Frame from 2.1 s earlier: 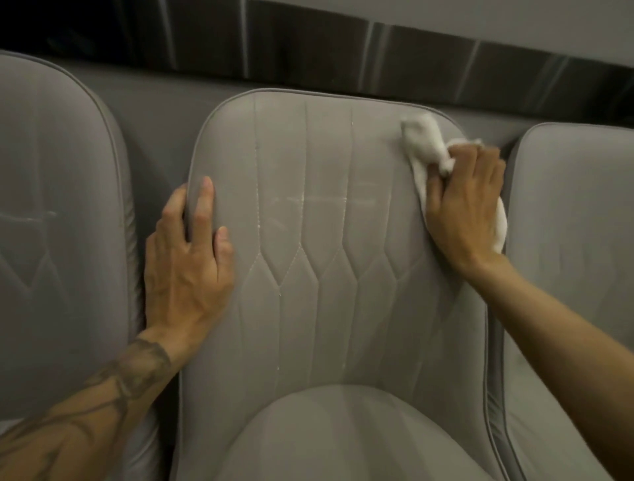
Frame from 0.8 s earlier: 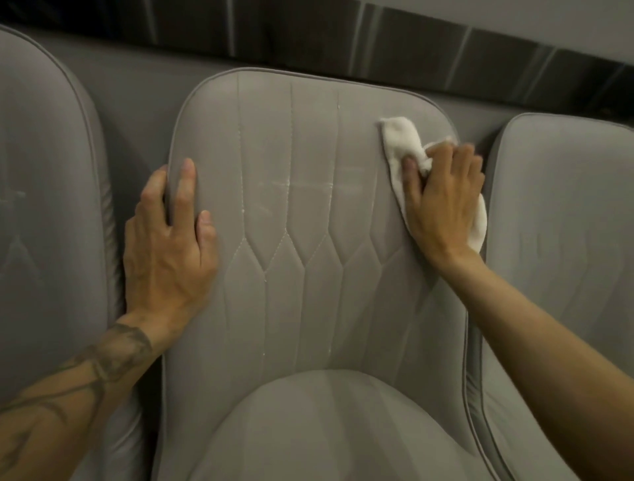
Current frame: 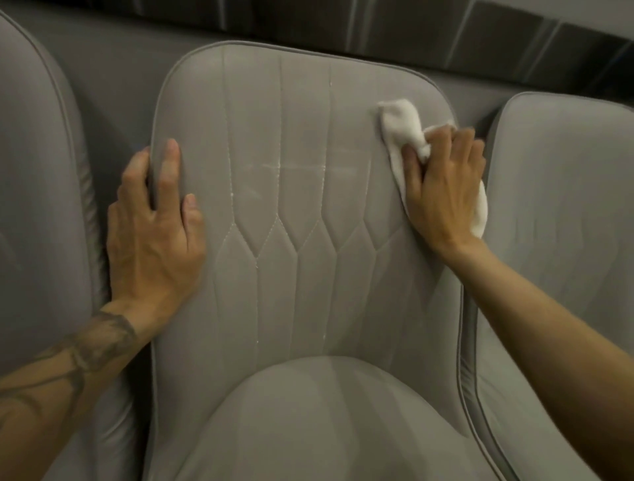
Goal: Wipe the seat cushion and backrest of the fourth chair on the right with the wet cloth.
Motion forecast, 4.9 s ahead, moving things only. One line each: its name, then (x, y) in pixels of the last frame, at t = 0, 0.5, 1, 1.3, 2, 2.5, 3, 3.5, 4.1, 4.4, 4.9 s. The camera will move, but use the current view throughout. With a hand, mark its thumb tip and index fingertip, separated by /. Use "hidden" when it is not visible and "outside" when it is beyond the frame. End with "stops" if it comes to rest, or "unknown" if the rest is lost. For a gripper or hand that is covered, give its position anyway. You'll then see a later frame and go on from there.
white wet cloth: (411, 137) (399, 192) (378, 257) (354, 334) (344, 191) (328, 146) (309, 190) (314, 205) (326, 172) (307, 275) (306, 289)
right hand: (413, 149)/(431, 146) (406, 203)/(421, 201) (389, 268)/(399, 261) (375, 337)/(369, 319) (355, 204)/(363, 196) (335, 159)/(349, 152) (322, 202)/(330, 192) (322, 214)/(330, 201) (331, 184)/(342, 173) (315, 280)/(319, 267) (317, 295)/(318, 283)

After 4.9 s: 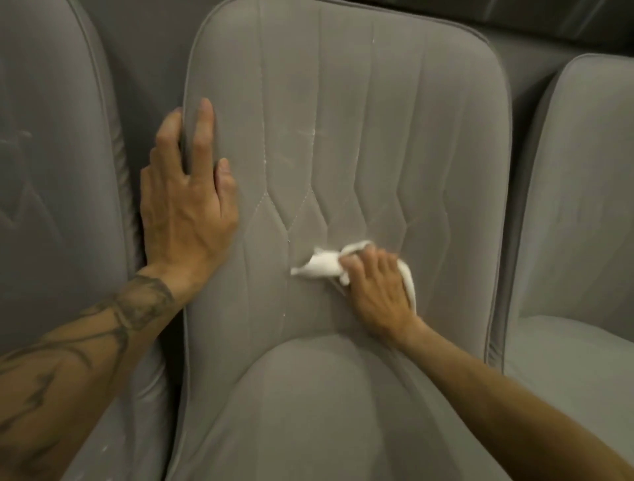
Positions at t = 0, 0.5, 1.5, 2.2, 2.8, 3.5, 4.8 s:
white wet cloth: (332, 265) (323, 287) (329, 158) (321, 129) (324, 124) (297, 93) (320, 96)
right hand: (343, 271)/(345, 259) (328, 289)/(335, 278) (330, 167)/(347, 162) (323, 135)/(342, 147) (327, 128)/(347, 134) (302, 107)/(322, 113) (321, 104)/(343, 107)

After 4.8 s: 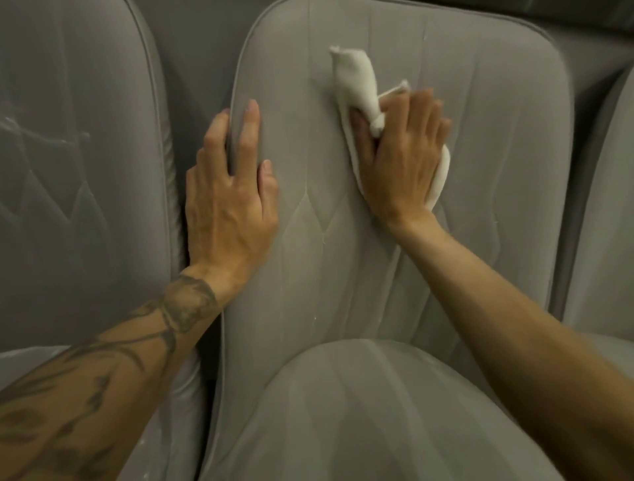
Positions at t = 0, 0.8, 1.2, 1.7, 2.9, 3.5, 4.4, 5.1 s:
white wet cloth: (366, 99) (351, 252) (336, 290) (302, 157) (256, 81) (249, 158) (211, 434) outside
left hand: (263, 162)/(243, 106) (264, 162)/(245, 106) (263, 162)/(245, 106) (256, 161)/(242, 108) (168, 152)/(157, 93) (165, 152)/(163, 102) (171, 161)/(166, 110) outside/(65, 448)
right hand: (366, 107)/(390, 110) (355, 255)/(366, 248) (343, 293)/(350, 285) (304, 166)/(321, 169) (265, 108)/(285, 104) (255, 173)/(269, 168) (219, 435)/(235, 417) outside

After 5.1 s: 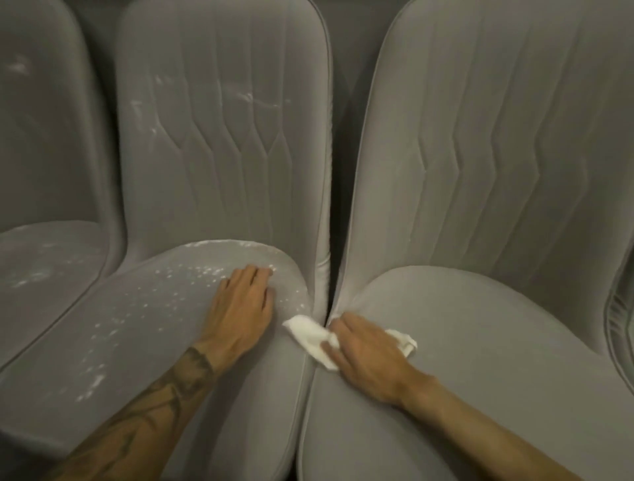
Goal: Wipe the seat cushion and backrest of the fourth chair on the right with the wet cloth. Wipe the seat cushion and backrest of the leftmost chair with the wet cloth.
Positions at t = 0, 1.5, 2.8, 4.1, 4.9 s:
white wet cloth: (321, 339) (259, 351) (260, 281) (263, 258) (258, 283)
left hand: (266, 287)/(267, 277) (207, 325)/(222, 301) (109, 280)/(124, 278) (111, 281)/(127, 274) (114, 283)/(130, 275)
right hand: (327, 340)/(334, 339) (264, 366)/(274, 365) (267, 281)/(275, 286) (267, 260)/(278, 264) (264, 283)/(275, 289)

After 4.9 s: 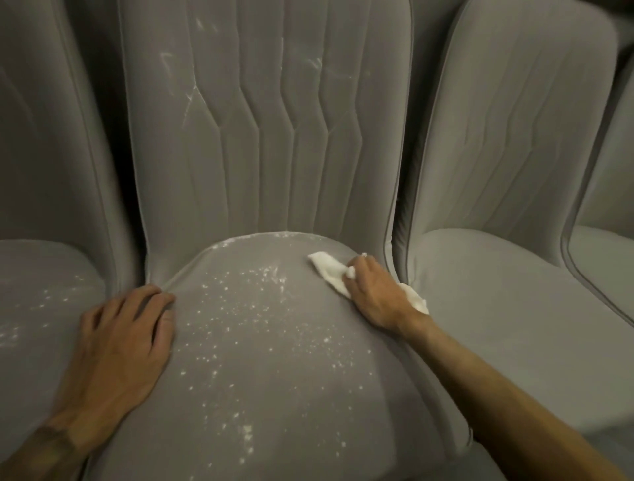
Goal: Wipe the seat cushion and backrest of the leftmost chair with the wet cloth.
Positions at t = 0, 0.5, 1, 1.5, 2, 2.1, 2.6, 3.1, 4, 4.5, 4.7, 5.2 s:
white wet cloth: (338, 274) (335, 272) (289, 258) (241, 279) (239, 285) (259, 257) (240, 259) (215, 274) (147, 325) (174, 349) (224, 287) (257, 300)
left hand: (163, 317)/(168, 302) (162, 315)/(167, 304) (162, 315)/(167, 301) (162, 315)/(167, 302) (160, 315)/(166, 302) (160, 314)/(167, 302) (156, 318)/(166, 303) (151, 322)/(165, 305) (112, 349)/(120, 344) stops
right hand: (352, 272)/(356, 276) (349, 270)/(353, 275) (301, 261)/(306, 257) (254, 278)/(260, 277) (252, 281)/(259, 282) (269, 254)/(276, 256) (251, 254)/(260, 253) (223, 271)/(233, 272) (160, 322)/(172, 320) (182, 343)/(196, 341) (234, 283)/(244, 283) (269, 298)/(277, 298)

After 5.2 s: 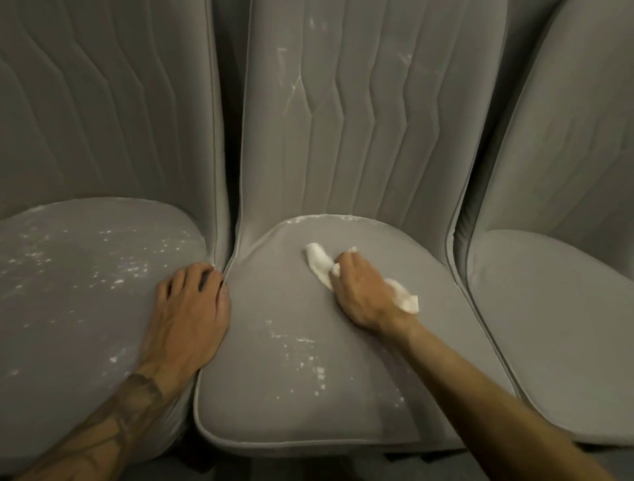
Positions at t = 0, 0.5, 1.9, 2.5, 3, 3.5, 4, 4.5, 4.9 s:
white wet cloth: (327, 270) (337, 289) (373, 313) (433, 320) (426, 319) (362, 331) (289, 339) (275, 331) (259, 333)
right hand: (338, 269)/(344, 271) (347, 288)/(354, 296) (389, 316)/(390, 318) (455, 330)/(456, 334) (447, 327)/(451, 333) (376, 336)/(380, 342) (300, 350)/(305, 353) (287, 333)/(294, 333) (269, 333)/(280, 335)

